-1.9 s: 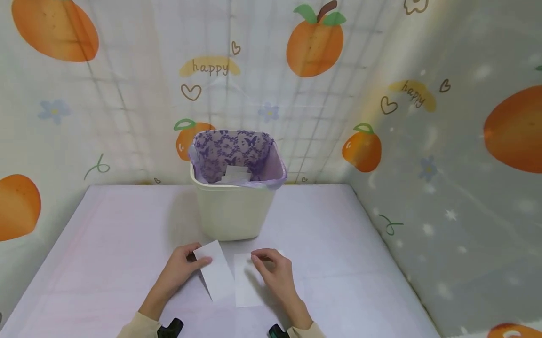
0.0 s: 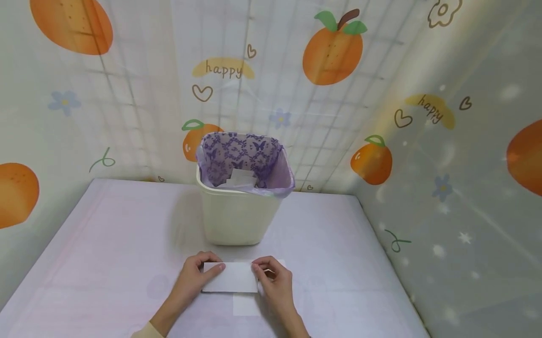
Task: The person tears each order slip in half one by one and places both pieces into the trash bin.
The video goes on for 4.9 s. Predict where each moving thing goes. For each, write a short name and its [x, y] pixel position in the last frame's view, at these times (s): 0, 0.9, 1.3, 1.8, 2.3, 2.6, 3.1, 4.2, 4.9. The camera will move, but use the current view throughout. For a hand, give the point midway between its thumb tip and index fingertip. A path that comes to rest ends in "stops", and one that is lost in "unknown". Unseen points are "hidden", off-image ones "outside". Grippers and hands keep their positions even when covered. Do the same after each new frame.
white paper order slip: [230, 277] [234, 284] [234, 286] [233, 292] [234, 293] [235, 294] [236, 295] [242, 280] [253, 260]
left hand: [243, 260] [248, 266] [249, 268] [251, 272] [253, 274] [254, 275] [256, 276] [262, 261] [270, 242]
right hand: [271, 260] [265, 267] [263, 270] [260, 274] [259, 275] [259, 277] [259, 278] [266, 262] [276, 243]

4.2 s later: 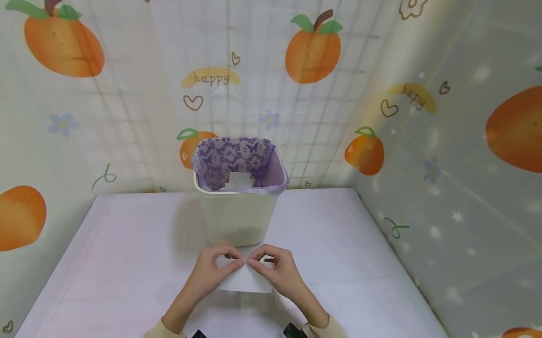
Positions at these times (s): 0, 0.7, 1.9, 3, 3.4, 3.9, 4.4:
white paper order slip: [245, 276] [252, 255] [246, 229] [242, 192] [241, 174] [240, 155] [242, 138]
left hand: [263, 256] [268, 237] [262, 214] [258, 176] [254, 159] [258, 139] [261, 123]
right hand: [267, 257] [274, 238] [273, 217] [267, 179] [266, 160] [263, 142] [265, 124]

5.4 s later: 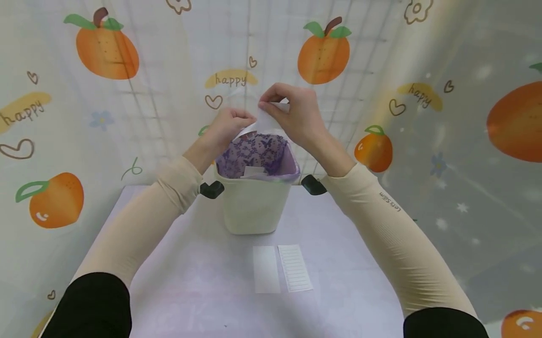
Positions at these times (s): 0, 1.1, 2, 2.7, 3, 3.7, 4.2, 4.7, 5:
left hand: [275, 124] [268, 136] [268, 139] [279, 150] [284, 159] [288, 180] [292, 192] [295, 204] [293, 211]
right hand: [279, 107] [286, 119] [310, 131] [311, 153] [305, 162] [307, 172] [316, 178] [323, 184] [321, 191]

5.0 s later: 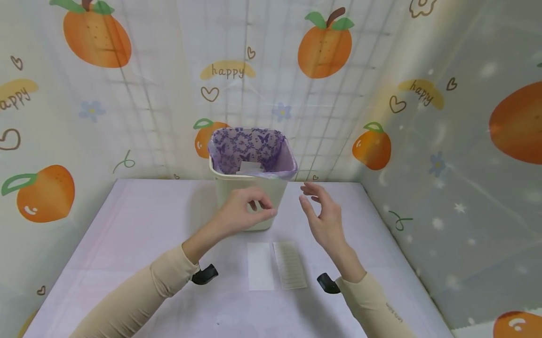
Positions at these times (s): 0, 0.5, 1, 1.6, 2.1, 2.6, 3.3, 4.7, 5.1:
left hand: [291, 209] [288, 219] [281, 224] [271, 227] [265, 231] [262, 231] [259, 235] [271, 253] [269, 247]
right hand: [319, 190] [316, 198] [311, 206] [304, 217] [302, 223] [298, 227] [296, 232] [294, 235] [291, 235]

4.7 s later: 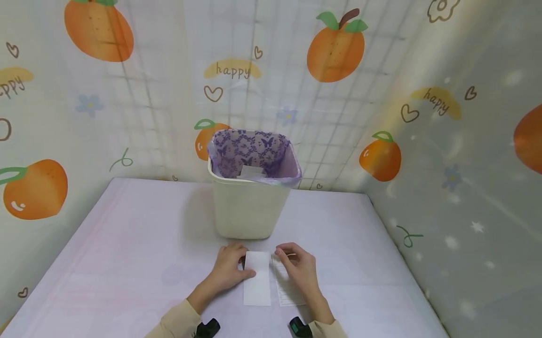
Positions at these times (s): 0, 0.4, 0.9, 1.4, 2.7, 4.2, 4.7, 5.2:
white paper order slip: [257, 278] [258, 269] [257, 259] [258, 260] [258, 277] stops
left hand: [270, 264] [268, 257] [270, 249] [270, 249] [275, 260] stops
right hand: [295, 246] [292, 246] [287, 251] [288, 252] [279, 259] stops

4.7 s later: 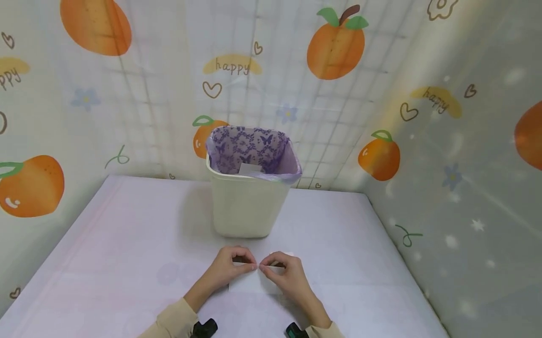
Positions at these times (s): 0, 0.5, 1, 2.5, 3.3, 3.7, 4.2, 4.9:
white paper order slip: [256, 279] [255, 280] [254, 275] [259, 244] [258, 229] [262, 217] [263, 204] [263, 174]
left hand: [274, 261] [274, 261] [273, 258] [277, 228] [276, 217] [279, 203] [279, 189] [279, 160]
right hand: [278, 262] [278, 262] [276, 259] [282, 231] [282, 218] [286, 205] [287, 194] [288, 164]

